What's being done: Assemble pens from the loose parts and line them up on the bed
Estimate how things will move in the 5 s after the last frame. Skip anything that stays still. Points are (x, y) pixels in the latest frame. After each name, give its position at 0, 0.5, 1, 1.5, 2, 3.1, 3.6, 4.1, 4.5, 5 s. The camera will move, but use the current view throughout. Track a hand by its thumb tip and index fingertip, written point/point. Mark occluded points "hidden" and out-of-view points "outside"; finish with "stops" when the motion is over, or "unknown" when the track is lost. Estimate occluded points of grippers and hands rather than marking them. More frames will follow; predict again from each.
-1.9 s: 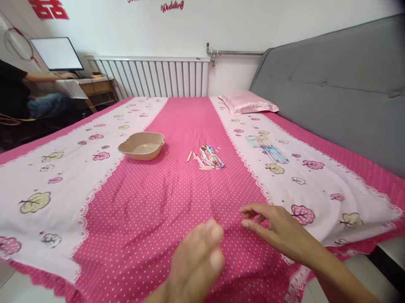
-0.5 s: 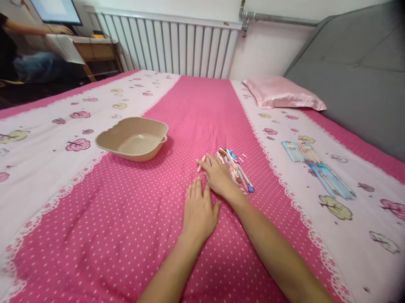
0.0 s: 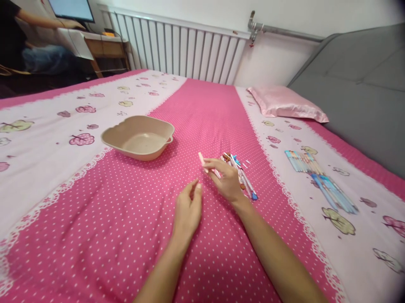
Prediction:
peach pen barrel: (202, 161) (182, 173) (206, 182) (209, 185) (209, 186) (202, 182) (204, 184) (206, 187) (206, 182) (204, 181)
white pen refill: hidden hidden hidden hidden hidden (226, 172) (223, 174) (223, 174) (211, 175) (204, 170)
left hand: (199, 184)/(199, 179) (190, 178)/(190, 174) (215, 190)/(210, 188) (216, 193)/(212, 190) (216, 193)/(212, 192) (201, 188)/(200, 183) (200, 189)/(199, 183) (203, 192)/(204, 186) (205, 190)/(206, 185) (207, 190)/(206, 185)
right hand: (207, 169)/(201, 167) (209, 185)/(197, 189) (240, 171)/(237, 168) (229, 168)/(225, 166) (227, 166)/(226, 168) (238, 169)/(231, 170) (237, 171)/(229, 171) (238, 167)/(224, 162) (227, 172)/(216, 159) (249, 169)/(241, 165)

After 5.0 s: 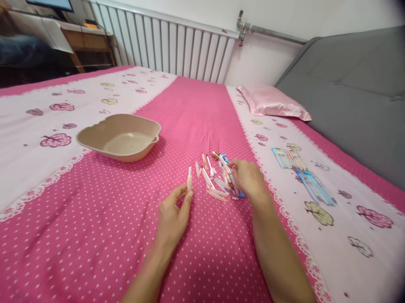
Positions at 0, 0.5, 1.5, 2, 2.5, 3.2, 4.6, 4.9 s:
white pen refill: (190, 172) (189, 172) (190, 173) (191, 172) (196, 174) (202, 177) (198, 175) (198, 174)
right hand: (236, 168)/(229, 165) (227, 171)/(222, 169) (219, 172)/(222, 175) (223, 169)/(222, 171) (225, 151)/(224, 151) (218, 154)/(214, 154) (224, 169)/(225, 168) (213, 172)/(215, 174)

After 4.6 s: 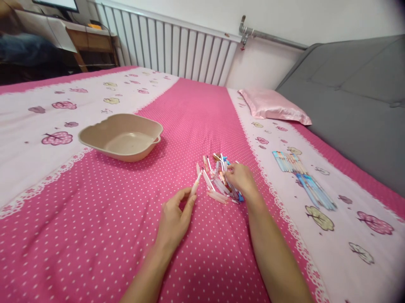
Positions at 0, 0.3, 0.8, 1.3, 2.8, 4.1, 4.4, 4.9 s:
peach pen barrel: (195, 186) (195, 186) (193, 185) (195, 186) (195, 189) (187, 192) (200, 191) (204, 183)
white pen refill: (199, 176) (199, 176) (198, 175) (202, 179) (205, 184) (184, 176) (199, 175) (208, 177)
left hand: (196, 196)/(196, 191) (195, 196)/(196, 190) (194, 195)/(195, 190) (190, 194)/(193, 188) (189, 195)/(192, 189) (193, 192)/(191, 188) (205, 194)/(201, 190) (208, 192)/(205, 187)
right hand: (225, 171)/(226, 170) (214, 174)/(216, 175) (212, 167)/(208, 167) (211, 179)/(204, 175) (225, 178)/(218, 178) (219, 177)/(214, 175) (226, 175)/(219, 172) (208, 172)/(205, 178)

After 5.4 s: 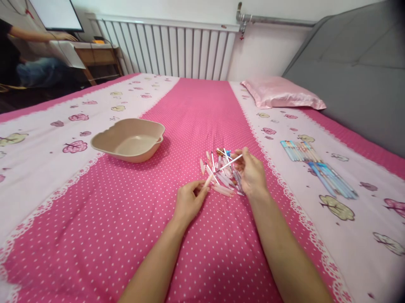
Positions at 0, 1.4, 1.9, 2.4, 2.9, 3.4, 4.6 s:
peach pen barrel: (208, 182) (191, 174) stops
white pen refill: (230, 163) (251, 160) (239, 165) (234, 168) (235, 167) (218, 172) (208, 169)
right hand: (244, 146)/(237, 153) (277, 138)/(258, 144) (260, 145)/(243, 149) (255, 146)/(239, 151) (254, 146)/(239, 151) (217, 161)/(212, 168) (226, 172)/(225, 167)

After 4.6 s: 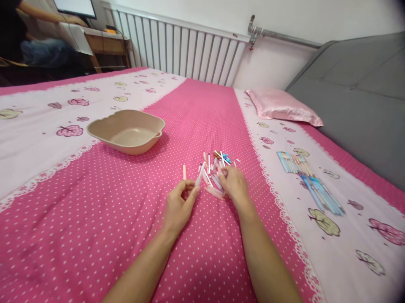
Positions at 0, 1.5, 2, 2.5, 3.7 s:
white pen refill: (202, 169) (212, 175) (217, 177) hidden hidden
translucent pale pink pen barrel: (198, 181) (202, 185) (210, 186) (216, 185) (214, 197)
pink patterned pen top: hidden (235, 160) (231, 163) (229, 162) (222, 164)
left hand: (198, 188)/(197, 187) (201, 189)/(200, 188) (209, 190)/(210, 188) (217, 191)/(218, 190) (214, 196)/(222, 196)
right hand: (220, 174)/(220, 170) (238, 154)/(237, 148) (231, 159)/(233, 149) (219, 175)/(218, 170) (220, 179)/(211, 168)

